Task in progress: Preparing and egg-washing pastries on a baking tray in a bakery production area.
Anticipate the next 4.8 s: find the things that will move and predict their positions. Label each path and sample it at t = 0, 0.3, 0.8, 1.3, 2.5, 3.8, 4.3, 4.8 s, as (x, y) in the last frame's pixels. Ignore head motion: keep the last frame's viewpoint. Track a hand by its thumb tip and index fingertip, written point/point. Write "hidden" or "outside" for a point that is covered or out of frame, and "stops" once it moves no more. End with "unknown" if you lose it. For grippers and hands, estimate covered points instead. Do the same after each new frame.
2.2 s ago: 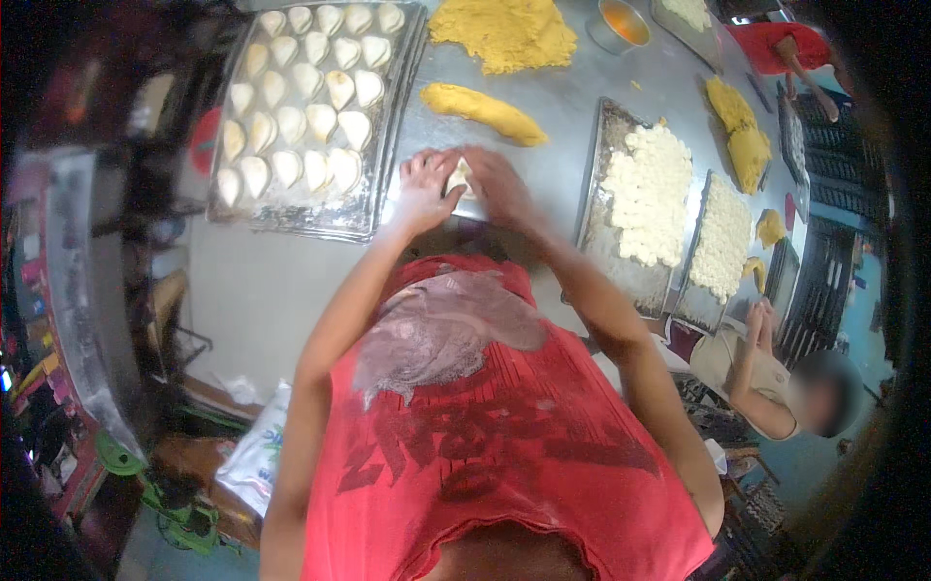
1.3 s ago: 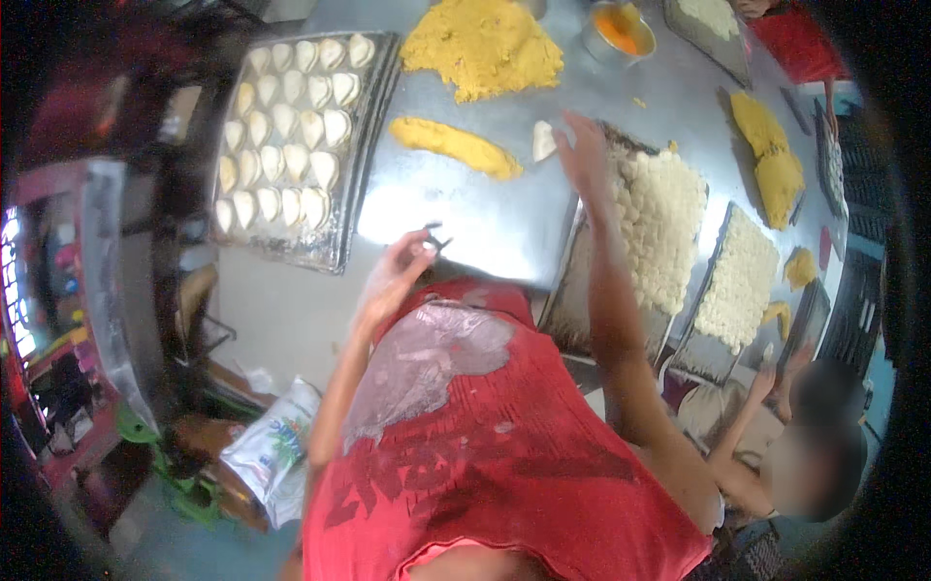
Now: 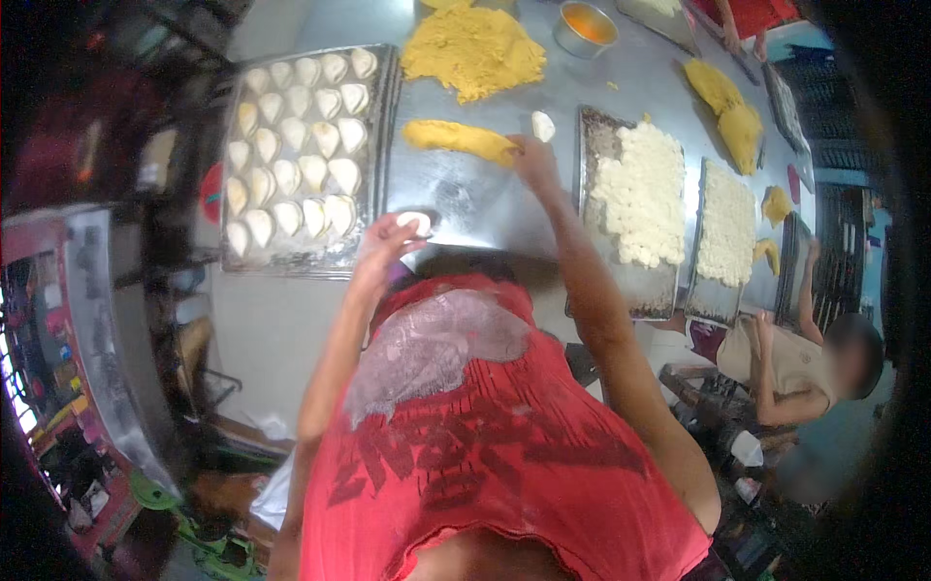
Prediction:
white half-moon pastry: (415, 224) (428, 225) (463, 211) (469, 212) (457, 208) (552, 147) (540, 128) (540, 128)
small lump of yellow filling: hidden (531, 149) (464, 211) (472, 213) (456, 210) hidden hidden hidden
left hand: (415, 223)/(418, 214) (427, 229)/(430, 213) (452, 213)/(457, 211) (466, 215)/(467, 203) (449, 216)/(448, 199) (479, 240)/(469, 226) (464, 240)/(456, 228) (432, 206)/(436, 202)
right hand: (511, 152)/(511, 143) (527, 155)/(532, 148) (480, 217)/(481, 196) (474, 212)/(473, 195) (458, 198)/(460, 193) (551, 146)/(556, 137) (603, 159)/(609, 157) (499, 158)/(499, 145)

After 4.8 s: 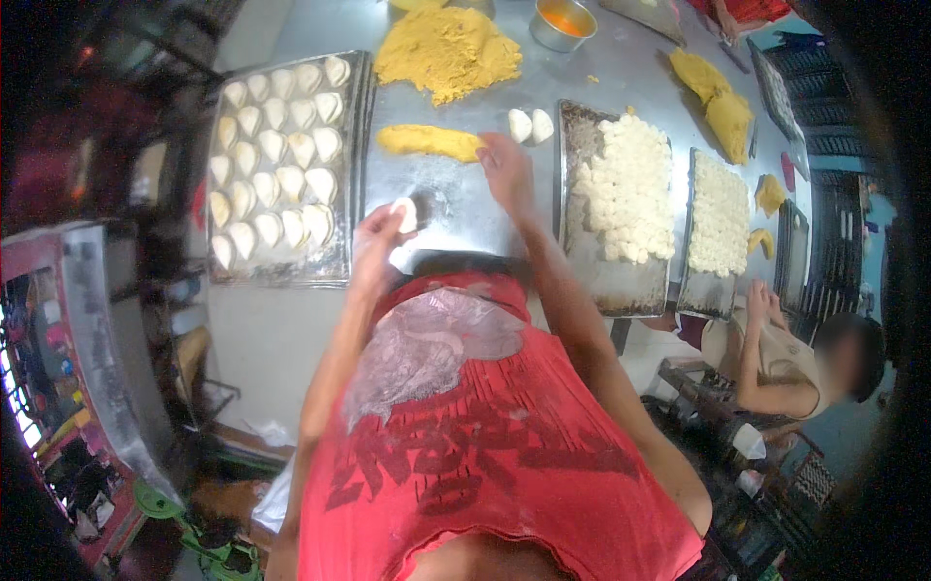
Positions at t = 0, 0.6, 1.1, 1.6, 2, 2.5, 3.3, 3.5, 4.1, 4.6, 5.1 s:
white half-moon pastry: (404, 215) (425, 220) (441, 225) (445, 209) (455, 200) (465, 215) (480, 232) (479, 236) (486, 143) stops
small lump of yellow filling: hidden (470, 165) (440, 222) (445, 211) (456, 198) (463, 215) hidden hidden hidden hidden hidden
pastry brush: hidden hidden hidden (548, 12) (548, 12) (548, 12) (548, 12) (548, 12) (548, 12) (550, 14) (571, 31)
left hand: (407, 212)/(412, 207) (422, 223)/(427, 215) (441, 226)/(443, 213) (435, 212)/(436, 192) (451, 209)/(453, 195) (461, 222)/(463, 208) (456, 250)/(465, 233) (468, 233)/(463, 221) (417, 173)/(408, 164) (398, 201)/(384, 193) (400, 195)/(388, 188)
right hand: (476, 160)/(476, 146) (472, 176)/(472, 164) (454, 226)/(447, 216) (448, 206)/(448, 193) (468, 208)/(462, 190) (477, 213)/(474, 207) (488, 244)/(493, 225) (482, 239)/(489, 223) (529, 86)/(529, 83) (560, 1)/outside (584, 18)/(580, 20)

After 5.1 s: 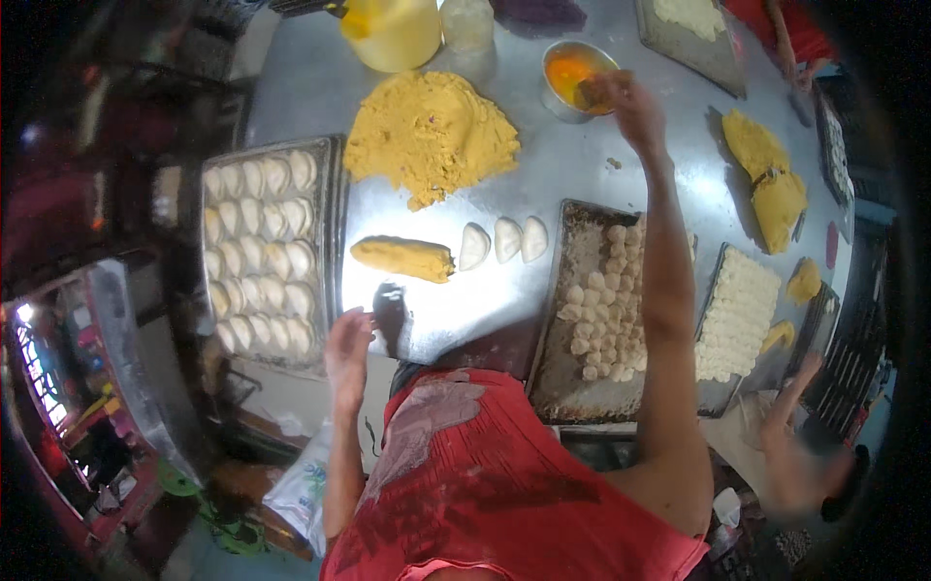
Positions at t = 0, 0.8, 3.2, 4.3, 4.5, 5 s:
pastry brush: (595, 90) (358, 168) (429, 190) (490, 159) (263, 262) (222, 226)
left hand: (367, 327)/(360, 311) (287, 400)/(284, 396) (347, 386)/(347, 375) (342, 382)/(345, 370) (340, 389)/(341, 377) (358, 414)/(365, 408)
right hand: (613, 76)/(610, 74) (379, 164)/(371, 160) (456, 198)/(454, 183) (526, 166)/(513, 154) (265, 257)/(267, 245) (226, 250)/(220, 239)

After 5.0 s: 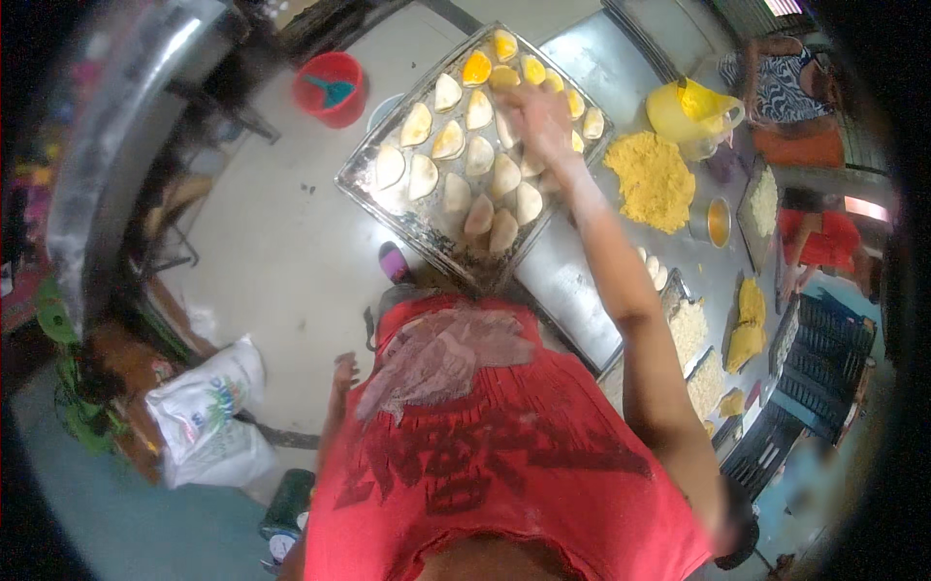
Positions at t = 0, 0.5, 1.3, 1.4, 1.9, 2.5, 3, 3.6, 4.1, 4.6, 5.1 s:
pastry brush: (505, 84) (533, 144) (578, 189) (564, 205) (523, 200) (503, 251) (437, 149) (337, 186) (427, 119) (544, 198) (582, 256)
left hand: (347, 349)/(350, 348) (357, 300)/(354, 295) (358, 320)/(361, 315) (350, 308)/(352, 303) (343, 290)/(346, 286) (369, 316)/(370, 307) (362, 322)/(358, 318) (334, 295)/(336, 292) (337, 295)/(336, 295) (347, 311)/(349, 310) (392, 328)/(383, 325)
right hand: (502, 105)/(499, 91) (512, 162)/(513, 148) (561, 214)/(560, 198) (551, 213)/(548, 196) (522, 239)/(513, 214) (476, 263)/(469, 243) (463, 184)/(453, 162) (393, 217)/(382, 197) (451, 142)/(440, 116) (541, 206)/(538, 193) (516, 283)/(510, 260)

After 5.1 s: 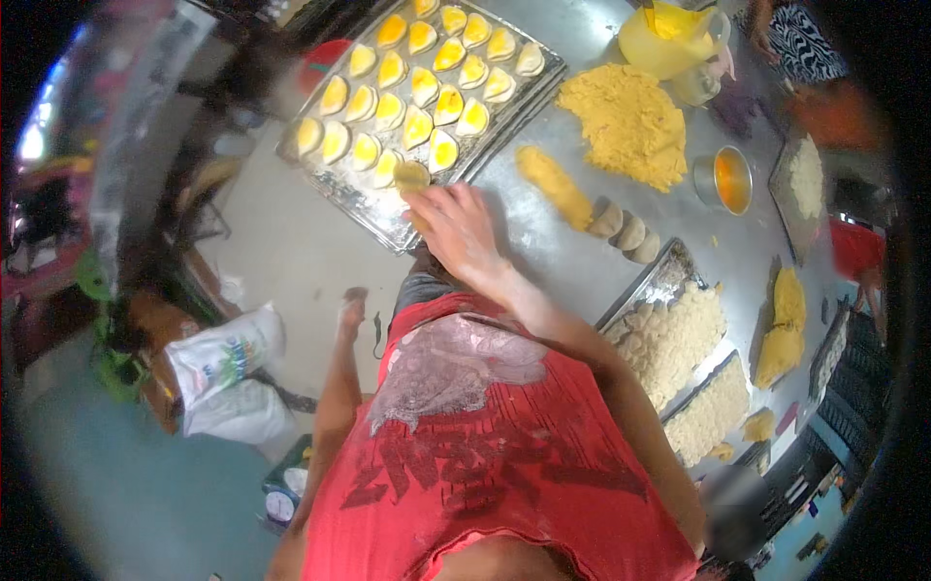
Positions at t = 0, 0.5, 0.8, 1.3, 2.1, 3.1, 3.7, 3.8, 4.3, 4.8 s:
metal baking tray of pastries: (412, 102) (412, 102) (412, 102) (412, 102) (412, 109) (370, 60) (266, 82) (267, 79) (258, 94) (235, 115)
pastry brush: (413, 186) (746, 192) (727, 189) (701, 164) hidden hidden hidden hidden hidden hidden
left hand: (363, 292)/(361, 291) (363, 315)/(363, 310) (352, 277)/(349, 275) (280, 189)/(281, 182) (307, 145)/(303, 144) (309, 141)/(316, 135) (187, 178)/(203, 179) (189, 181)/(204, 182) (225, 220)/(238, 208) (212, 262)/(225, 251)
right hand: (412, 235)/(398, 208) (745, 214)/(741, 202) (743, 203)/(737, 195) (513, 193)/(517, 188) (485, 201)/(474, 206) (376, 104)/(384, 113) (343, 100)/(346, 98) (349, 104)/(348, 100) (324, 63)/(334, 66) (278, 62)/(283, 68)

